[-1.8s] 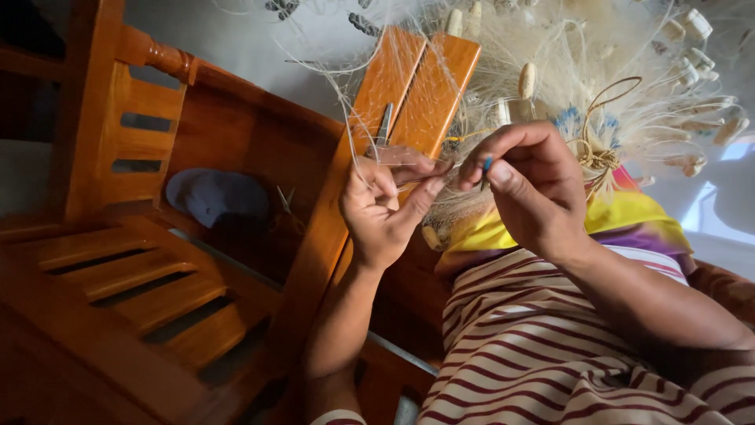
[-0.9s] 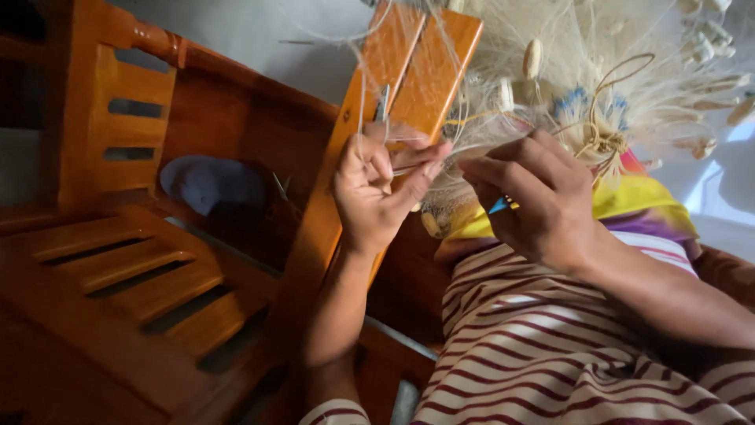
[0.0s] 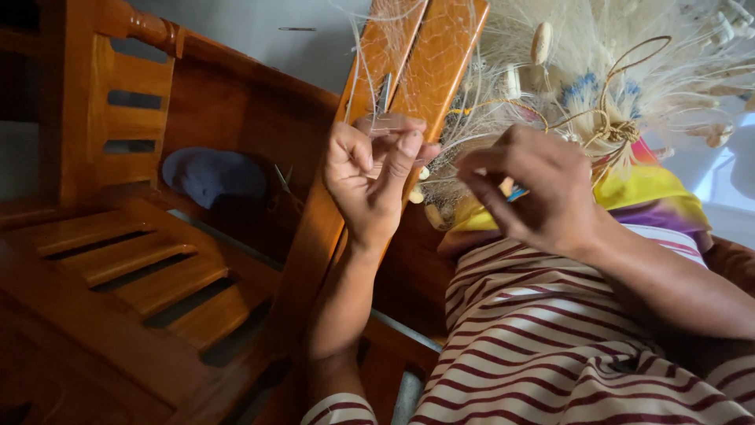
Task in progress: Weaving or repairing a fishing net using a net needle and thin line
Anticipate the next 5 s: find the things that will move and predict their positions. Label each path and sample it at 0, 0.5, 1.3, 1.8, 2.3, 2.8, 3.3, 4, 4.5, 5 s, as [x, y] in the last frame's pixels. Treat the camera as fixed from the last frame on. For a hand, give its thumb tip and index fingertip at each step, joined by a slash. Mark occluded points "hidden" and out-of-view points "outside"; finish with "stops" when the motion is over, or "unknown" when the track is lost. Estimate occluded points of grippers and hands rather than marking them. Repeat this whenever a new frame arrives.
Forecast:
blue net needle: [517, 194] [503, 206] [491, 129] [499, 132] [520, 159] [493, 191] [473, 216] [500, 201] [493, 182] [504, 171]
translucent white fishing net: [401, 65] [398, 69] [395, 61] [394, 64] [377, 77] [362, 87] [355, 75] [340, 80] [339, 79] [342, 92]
left hand: [412, 145]/[368, 159] [406, 151]/[366, 162] [395, 141]/[367, 128] [400, 134]/[407, 117] [395, 141]/[394, 126] [418, 185]/[394, 158] [404, 149]/[393, 143] [391, 139]/[375, 136] [392, 143]/[373, 137] [394, 147]/[376, 144]
right hand: [468, 173]/[465, 165] [466, 175]/[454, 169] [447, 130]/[439, 124] [448, 137]/[442, 126] [471, 152]/[453, 145] [426, 278]/[390, 253] [460, 258]/[448, 183] [506, 204]/[471, 190] [503, 195]/[475, 170] [528, 171]/[480, 164]

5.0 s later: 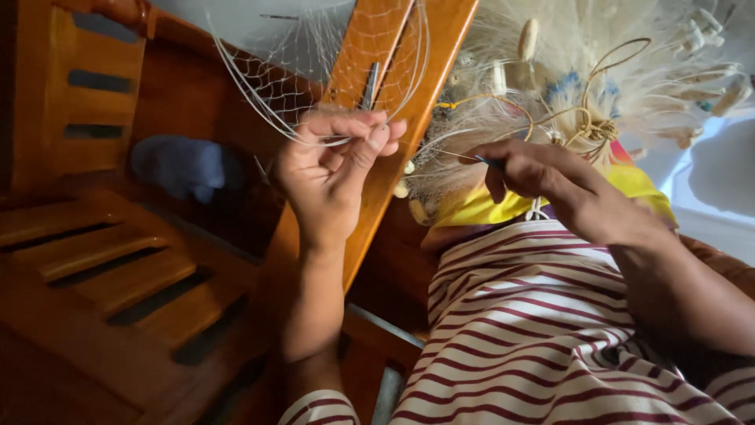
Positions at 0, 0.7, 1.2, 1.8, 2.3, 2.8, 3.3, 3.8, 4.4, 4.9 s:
blue net needle: [493, 163] [505, 188] [473, 120] [400, 105] [387, 135] [362, 216] [405, 282] [440, 155] [420, 150] [418, 156]
translucent white fishing net: [324, 73] [315, 68] [325, 77] [305, 83] [302, 79] [318, 91] [325, 90] [321, 87] [324, 74] [337, 79]
left hand: [381, 136]/[361, 132] [385, 136]/[365, 131] [406, 160]/[390, 143] [381, 165]/[368, 150] [374, 168]/[360, 148] [389, 189]/[370, 175] [407, 187]/[384, 173] [401, 168]/[383, 163] stops
right hand: [519, 163]/[468, 156] [513, 166]/[471, 191] [472, 119]/[470, 110] [411, 94]/[418, 85] [397, 130]/[404, 123] [352, 287]/[342, 286] [410, 296]/[416, 278] [448, 159]/[441, 146] [427, 153]/[417, 139] [430, 158]/[418, 136]

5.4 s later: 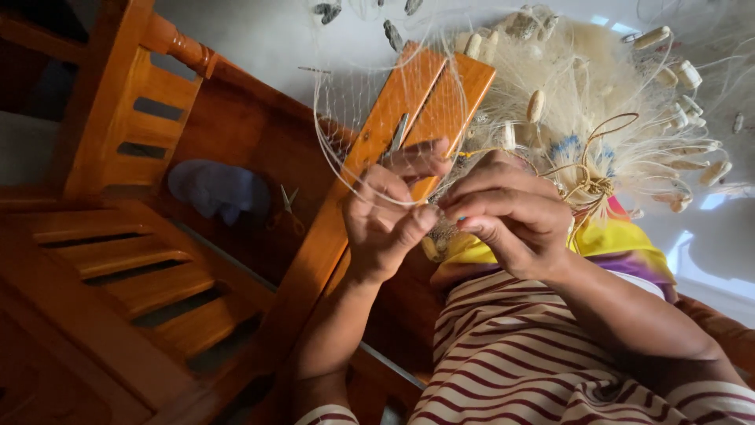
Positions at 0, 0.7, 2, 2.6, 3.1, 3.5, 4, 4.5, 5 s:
blue net needle: [460, 220] [458, 223] hidden [489, 184] [503, 178] [544, 194] [565, 194] [549, 238] [450, 139]
translucent white fishing net: [392, 124] [392, 122] [383, 118] [382, 120] [382, 120] [383, 123] [388, 123] [379, 118] [355, 97]
left hand: [433, 217]/[409, 205] [426, 195]/[417, 171] [414, 180]/[418, 172] [418, 185]/[419, 174] [429, 186]/[425, 175] [430, 183]/[425, 173] [435, 187]/[434, 177] [435, 173]/[421, 168] [403, 142]/[402, 136]
right hand: [459, 221]/[449, 216] [458, 224]/[448, 221] [460, 214]/[450, 218] [517, 208]/[517, 207] [477, 200]/[471, 160] [505, 224]/[498, 215] [544, 233]/[509, 206] [490, 258]/[468, 243] [436, 154]/[429, 143]

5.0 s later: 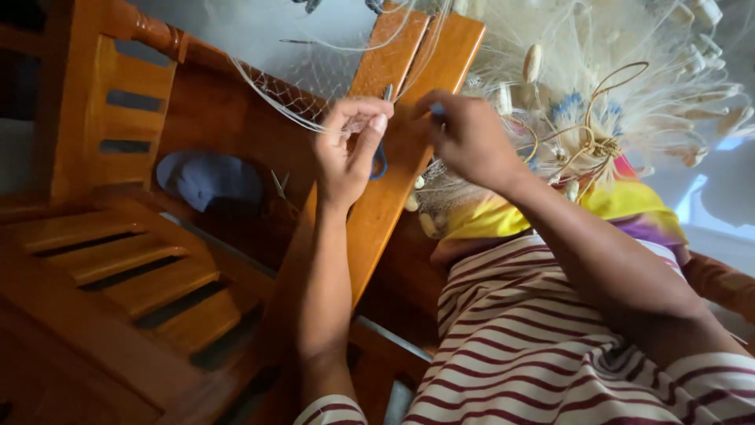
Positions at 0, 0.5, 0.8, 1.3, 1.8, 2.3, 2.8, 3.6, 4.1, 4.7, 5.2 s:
blue net needle: [438, 111] [448, 127] [454, 136] [463, 150] [444, 204] [467, 193] [483, 179] [500, 143] [458, 107] [502, 128] [573, 163]
translucent white fishing net: [330, 71] [328, 67] [326, 72] [328, 75] [344, 87] [352, 97] [353, 99] [347, 91] [331, 94] [383, 91] [349, 74]
blue-handled scissors: [381, 136] [404, 130] [421, 133] [455, 164] [437, 240] [433, 201] [433, 177] [454, 176] [405, 147] [398, 148] [398, 148]
left hand: [385, 118]/[385, 111] [377, 120]/[373, 119] [393, 123]/[372, 125] [395, 119]/[362, 135] [413, 144]/[376, 152] [436, 186]/[386, 166] [441, 189]/[390, 173] [419, 160]/[384, 161] [361, 145]/[369, 139] [495, 212]/[491, 181] [438, 148]/[440, 141]
right hand: [423, 129]/[416, 117] [391, 172]/[395, 146] [407, 160]/[425, 117] [447, 182]/[440, 160] [413, 228]/[417, 219] [433, 195]/[416, 191] [429, 170]/[422, 165] [458, 126]/[447, 130] [430, 131]/[447, 87] [447, 161]/[419, 126] [708, 80]/[683, 78]

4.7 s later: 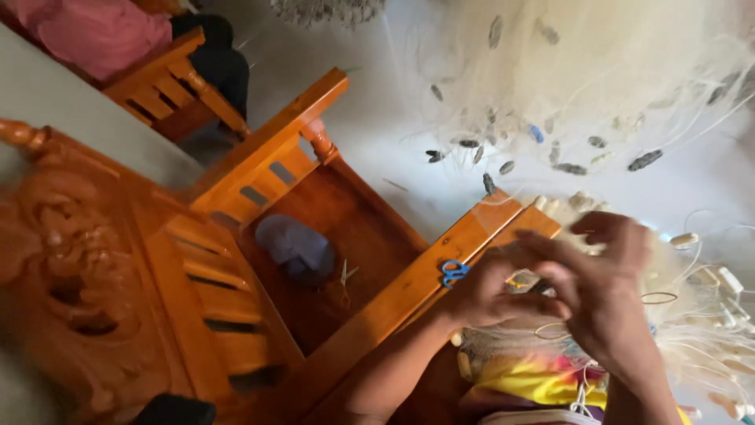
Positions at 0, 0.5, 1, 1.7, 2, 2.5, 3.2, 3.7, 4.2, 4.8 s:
blue net needle: [572, 273] [629, 308] [610, 280] [640, 271] [656, 270] [668, 267] [616, 312] [629, 295] [560, 250] [556, 240]
translucent white fishing net: [507, 213] [493, 195] [472, 213] [476, 204] [476, 204] [474, 199] [493, 219] [489, 211] [463, 209] [447, 185]
left hand: [563, 320]/[564, 298] [535, 259]/[538, 256] [526, 260]/[525, 256] [521, 253]/[521, 246] [519, 249]/[520, 245] [513, 249]/[514, 243] [542, 277]/[546, 273] [541, 273]/[544, 265] [481, 241]/[495, 252] [446, 203]/[465, 216]
right hand: [539, 270]/[520, 243] [730, 285]/[713, 276] [553, 267]/[556, 262] [583, 254]/[587, 252] [598, 251]/[603, 247] [609, 245]/[617, 244] [558, 266]/[568, 265] [570, 265]/[581, 265] [547, 244]/[540, 246] [544, 233]/[539, 227]

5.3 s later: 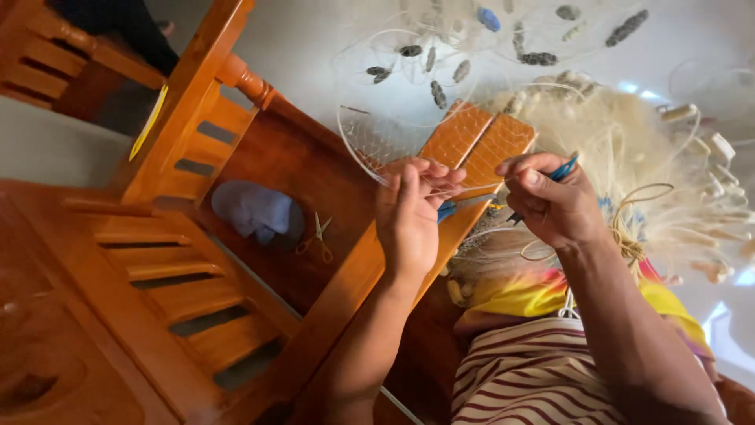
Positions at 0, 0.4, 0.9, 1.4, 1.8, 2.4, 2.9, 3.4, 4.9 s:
blue net needle: [550, 182] [563, 191] [575, 206] [591, 208] [609, 201] [613, 211] [611, 220] [605, 224] [626, 233]
translucent white fishing net: [407, 144] [424, 157] [434, 156] [440, 146] [457, 170] [481, 166] [481, 150] [479, 159] [471, 163]
left hand: [406, 172]/[423, 167] [428, 197]/[438, 198] [489, 212]/[469, 174] [440, 198]/[443, 190] [457, 227]/[450, 211] [521, 223]/[505, 175] [524, 206]/[511, 171] [529, 213]/[533, 202] [543, 221]/[549, 218]
right hand: [526, 176]/[521, 170] [529, 187]/[527, 181] [532, 209]/[532, 202] [546, 208]/[547, 201] [567, 201]/[567, 195] [567, 212]/[567, 204] [552, 220]/[554, 211] [541, 227]/[546, 217] [546, 223]/[547, 216]

